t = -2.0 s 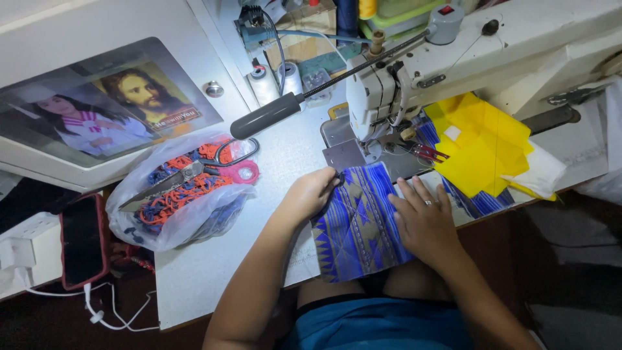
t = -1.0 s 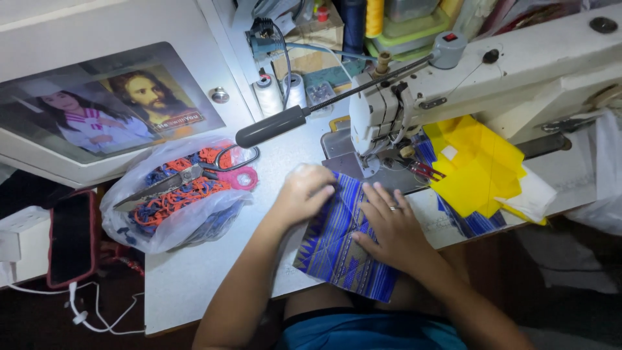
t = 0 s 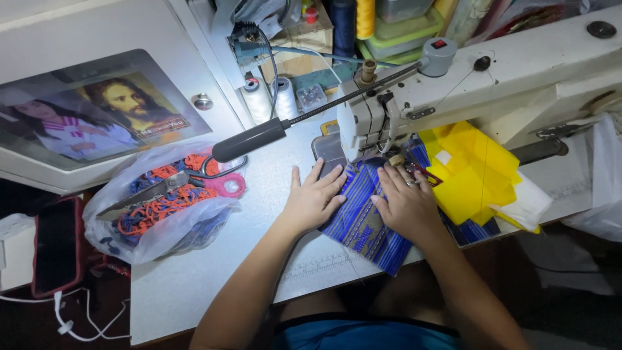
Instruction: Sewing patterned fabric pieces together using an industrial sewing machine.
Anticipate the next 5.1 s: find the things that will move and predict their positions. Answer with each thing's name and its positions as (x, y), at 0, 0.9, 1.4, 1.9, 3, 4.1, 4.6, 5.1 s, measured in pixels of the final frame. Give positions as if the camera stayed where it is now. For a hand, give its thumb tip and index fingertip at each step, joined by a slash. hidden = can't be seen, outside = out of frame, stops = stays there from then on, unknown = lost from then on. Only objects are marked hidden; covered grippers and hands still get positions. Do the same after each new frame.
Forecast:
blue patterned quilted fabric square: (366, 218) (382, 204) (377, 219) (352, 237) (323, 234) (313, 224) stops
left hand: (343, 197)/(345, 176) (338, 202)/(344, 184) (347, 232)/(346, 217) (329, 239)/(336, 208) (287, 210)/(283, 201) (288, 189)/(289, 181) (290, 193)/(294, 194) (288, 201)/(296, 191)
right hand: (373, 197)/(381, 169) (390, 253)/(384, 238) unknown

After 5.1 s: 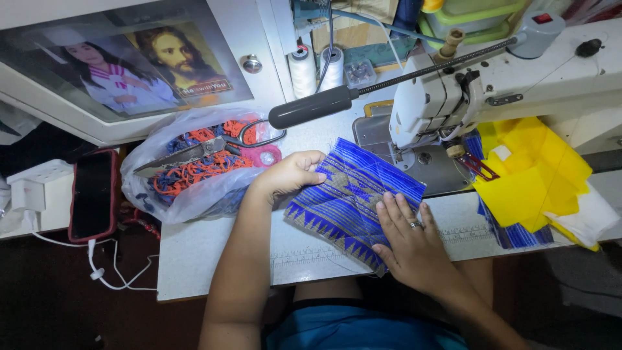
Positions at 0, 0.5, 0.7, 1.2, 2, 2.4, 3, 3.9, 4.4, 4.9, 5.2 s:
blue patterned quilted fabric square: (355, 203) (355, 202) (361, 200) (371, 199) (377, 202) (374, 204) stops
left hand: (327, 179)/(336, 170) (324, 176)/(328, 175) (329, 159)/(323, 166) (328, 162)/(324, 162) (328, 161)/(330, 162) (328, 167)/(331, 166) (319, 159)/(324, 159) (319, 168)/(327, 159) (328, 161)/(334, 155) (332, 177)/(344, 166) (330, 184)/(344, 166)
right hand: (374, 247)/(378, 206) (373, 245)/(379, 204) (371, 243)/(384, 201) (368, 245)/(387, 200) (366, 247)/(390, 204) (420, 219)/(434, 188) (442, 212)/(446, 180) (445, 209)/(447, 183) (435, 209)/(437, 187) (435, 210)/(436, 187) (432, 205)/(437, 184)

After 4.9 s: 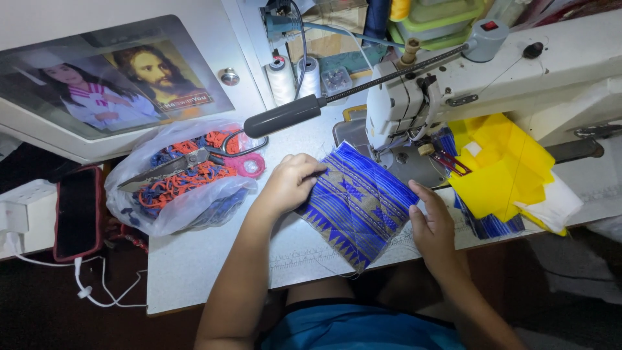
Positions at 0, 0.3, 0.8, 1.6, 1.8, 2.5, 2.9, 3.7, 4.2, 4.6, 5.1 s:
blue patterned quilted fabric square: (355, 204) (356, 206) (356, 207) (377, 217) (386, 212) (405, 200) (416, 198) (422, 190) stops
left hand: (315, 180)/(325, 169) (313, 187)/(326, 169) (316, 190)/(327, 175) (336, 214)/(351, 179) (345, 212)/(356, 176) (349, 186)/(360, 165) (367, 200)/(370, 177) (371, 197)/(371, 172) (377, 196)/(375, 170) stops
right hand: (413, 206)/(412, 184) (410, 201)/(414, 181) (408, 195)/(411, 189) (433, 188)/(416, 186) (439, 182)/(422, 180) (460, 178)/(456, 163) (425, 215)/(423, 194) (409, 235)/(406, 213) (410, 230)/(411, 206) (453, 221)/(450, 213) (417, 229)/(416, 216)

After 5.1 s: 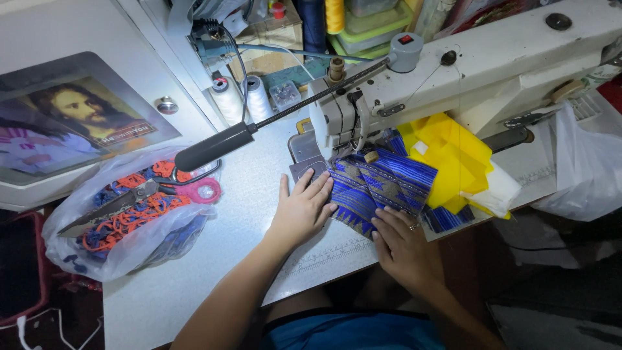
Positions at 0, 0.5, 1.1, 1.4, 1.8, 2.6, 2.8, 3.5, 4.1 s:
left hand: (335, 205)/(331, 181) (334, 207)/(332, 181) (335, 206)/(332, 180) (336, 207)/(332, 180) (336, 207)/(333, 180) (335, 208)/(333, 180) (336, 210)/(334, 182) (334, 211)/(335, 188) (332, 188)/(337, 170)
right hand: (374, 233)/(372, 221) (382, 229)/(379, 223) (385, 227)/(381, 225) (386, 227)/(381, 224) (385, 227)/(382, 224) (387, 226)/(382, 223) (387, 230)/(381, 224) (342, 164)/(344, 161) (360, 177)/(342, 176)

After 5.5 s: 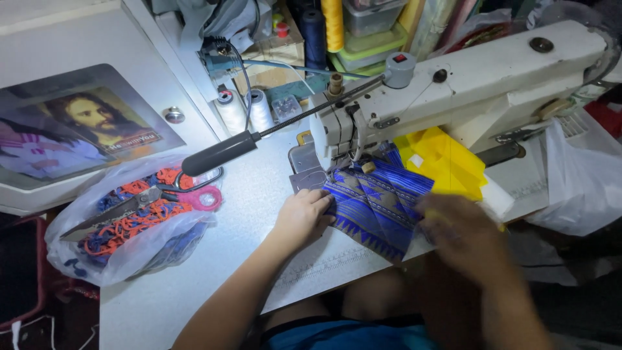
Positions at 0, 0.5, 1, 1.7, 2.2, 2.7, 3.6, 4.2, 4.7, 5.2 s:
blue patterned quilted fabric square: (375, 204) (375, 202) (374, 207) (376, 201) (377, 199) (372, 190) (362, 179) (358, 177) (355, 170) (355, 168)
left hand: (333, 218)/(330, 203) (329, 220)/(330, 204) (331, 220)/(330, 204) (336, 215)/(329, 206) (335, 210)/(331, 203) (332, 203)/(328, 187) (323, 204)/(329, 198) (327, 211)/(328, 196) (329, 205)/(330, 188) (330, 207)/(328, 189)

